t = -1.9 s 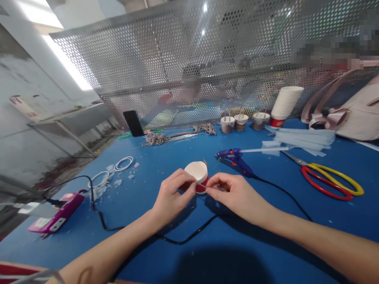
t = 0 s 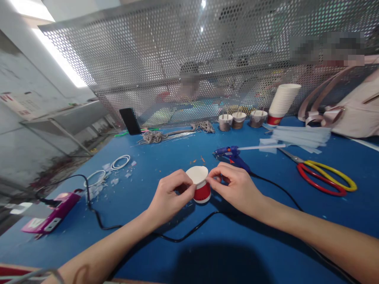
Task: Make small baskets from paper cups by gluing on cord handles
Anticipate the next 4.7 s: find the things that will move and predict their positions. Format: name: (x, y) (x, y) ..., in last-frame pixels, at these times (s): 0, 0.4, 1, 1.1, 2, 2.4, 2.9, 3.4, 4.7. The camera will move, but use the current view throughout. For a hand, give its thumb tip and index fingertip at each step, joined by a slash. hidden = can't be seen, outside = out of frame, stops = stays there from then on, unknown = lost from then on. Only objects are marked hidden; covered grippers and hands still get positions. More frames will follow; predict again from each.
red and white paper cup: (200, 184) (201, 186) (200, 180) (200, 181) (200, 180) (200, 177) (201, 175) (196, 172) (199, 177)
grey cord: (201, 183) (201, 184) (199, 183) (199, 183) (229, 245) (234, 246) (246, 240) (246, 234) (248, 238)
blue hot glue gun: (230, 154) (230, 154) (230, 154) (230, 154) (230, 154) (230, 153) (240, 154) (232, 193) (232, 191)
left hand: (193, 184)/(193, 195) (193, 184)/(191, 195) (188, 181)/(198, 179) (192, 182)/(199, 180) (196, 184)/(198, 190) (196, 184)/(200, 188) (193, 182)/(195, 186) stops
right hand: (210, 178)/(210, 183) (210, 177)/(207, 177) (209, 181)/(205, 185) (208, 181)/(205, 185) (236, 199)/(231, 197) (235, 162)/(237, 156) (231, 163)/(229, 167) (223, 199)/(226, 203) (224, 197)/(227, 202)

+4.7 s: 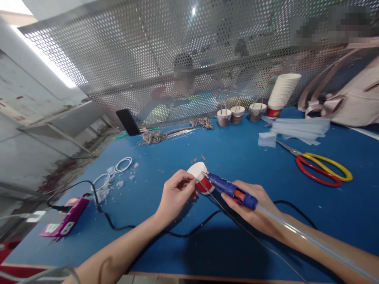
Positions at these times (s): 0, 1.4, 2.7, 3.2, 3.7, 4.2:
grey cord: (249, 232) (263, 244) (249, 233) (249, 233) (249, 234) (250, 237)
blue hot glue gun: (233, 191) (230, 199) (238, 183) (241, 175) (235, 155) (239, 158)
right hand: (226, 195)/(229, 200) (223, 202)/(226, 207) (228, 189)/(233, 196) (231, 181)/(240, 193) (229, 158)/(230, 160) (216, 202)/(217, 193)

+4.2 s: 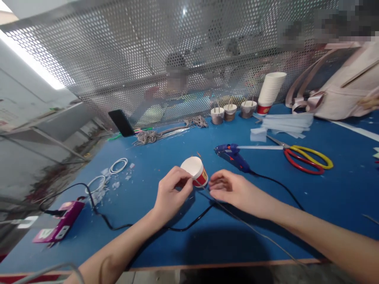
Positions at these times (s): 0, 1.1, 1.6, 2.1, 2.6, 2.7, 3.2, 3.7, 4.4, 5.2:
red and white paper cup: (195, 171) (203, 188) (203, 189) (203, 189) (203, 180) (202, 180) (201, 182) (200, 178) (204, 175) (198, 173)
grey cord: (244, 224) (203, 184) (203, 183) (203, 186) (202, 188) (202, 188) (203, 187) (246, 227) (246, 222) (271, 240)
blue hot glue gun: (230, 152) (230, 152) (230, 152) (230, 152) (230, 152) (230, 152) (230, 152) (230, 152) (230, 150) (234, 195)
left hand: (191, 179)/(194, 182) (196, 187)/(197, 194) (196, 187)/(198, 194) (195, 186)/(197, 194) (200, 190)/(204, 190) (201, 191)/(204, 193) (198, 188)/(201, 189) (195, 184)/(198, 188) (196, 185)/(200, 183) (196, 182)/(199, 184)
right hand: (211, 195)/(212, 187) (211, 181)/(210, 185) (212, 180)/(211, 184) (212, 182)/(208, 183) (209, 187)/(205, 193) (208, 190)/(204, 194) (211, 188)/(209, 192) (233, 175)/(236, 184) (229, 156)/(228, 158) (227, 199)/(228, 200)

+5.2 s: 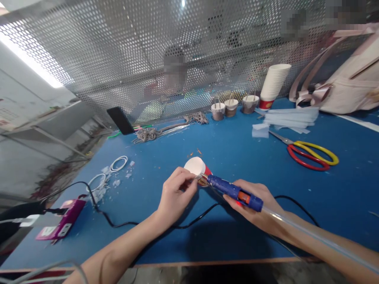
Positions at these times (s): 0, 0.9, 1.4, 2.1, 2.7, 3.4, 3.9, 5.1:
red and white paper cup: (198, 170) (200, 173) (200, 174) (203, 176) (203, 179) (204, 182) (204, 183) (201, 173)
grey cord: (272, 238) (275, 243) (275, 241) (255, 226) (249, 223) (250, 226) (250, 225) (208, 190)
blue hot glue gun: (235, 192) (233, 198) (234, 196) (238, 196) (241, 187) (243, 181) (243, 179) (238, 159)
left hand: (196, 180)/(199, 181) (196, 181)/(199, 184) (197, 180)/(199, 184) (196, 181)/(198, 186) (194, 183)/(196, 187) (192, 184)/(194, 187) (192, 183)/(192, 186) (198, 186)/(202, 187)
right hand: (228, 197)/(229, 197) (229, 201)/(230, 199) (229, 199)/(230, 198) (231, 198)/(233, 200) (232, 190)/(241, 200) (233, 186)/(245, 196) (235, 183)/(240, 191) (210, 203)/(214, 194)

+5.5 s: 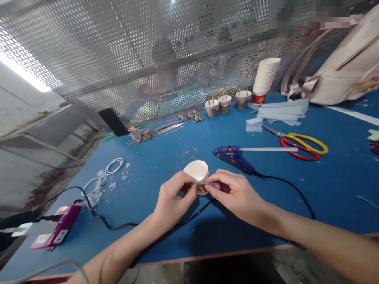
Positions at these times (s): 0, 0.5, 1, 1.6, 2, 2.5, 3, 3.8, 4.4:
red and white paper cup: (197, 175) (202, 184) (204, 186) (204, 190) (204, 187) (202, 188) (202, 184) (198, 173) (198, 176)
grey cord: (201, 184) (203, 185) (204, 185) (203, 186) (202, 186) (204, 189) (205, 186) (246, 214) (247, 212)
left hand: (194, 185)/(198, 188) (196, 186)/(199, 193) (196, 187)/(197, 195) (195, 186)/(195, 195) (193, 185)/(201, 184) (196, 188)/(200, 192) (198, 187)/(200, 191) (192, 179)/(195, 181) (191, 178)/(194, 184)
right hand: (207, 186)/(205, 190) (211, 182)/(210, 187) (213, 179)/(211, 182) (214, 179)/(208, 180) (213, 182)/(210, 188) (213, 190)/(206, 190) (215, 186)/(211, 190) (247, 163)/(252, 163) (229, 159)/(227, 160)

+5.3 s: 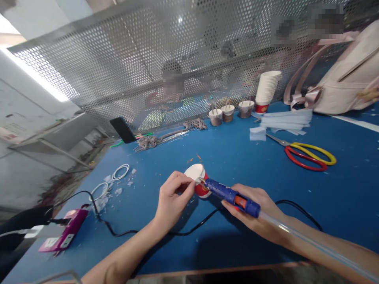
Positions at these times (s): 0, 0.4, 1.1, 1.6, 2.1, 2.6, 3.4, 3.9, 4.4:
grey cord: (218, 200) (218, 201) (219, 201) (219, 201) (221, 200) (219, 202) (219, 202) (253, 220) (254, 222)
blue hot glue gun: (232, 197) (232, 198) (235, 199) (235, 199) (238, 198) (235, 205) (236, 201) (243, 170) (229, 155)
right hand: (226, 202)/(228, 205) (228, 203)/(230, 204) (230, 205)/(231, 204) (231, 204)/(231, 203) (230, 201)/(234, 203) (232, 210)/(232, 205) (232, 205)/(232, 203) (234, 175)/(237, 181) (227, 159)/(228, 158)

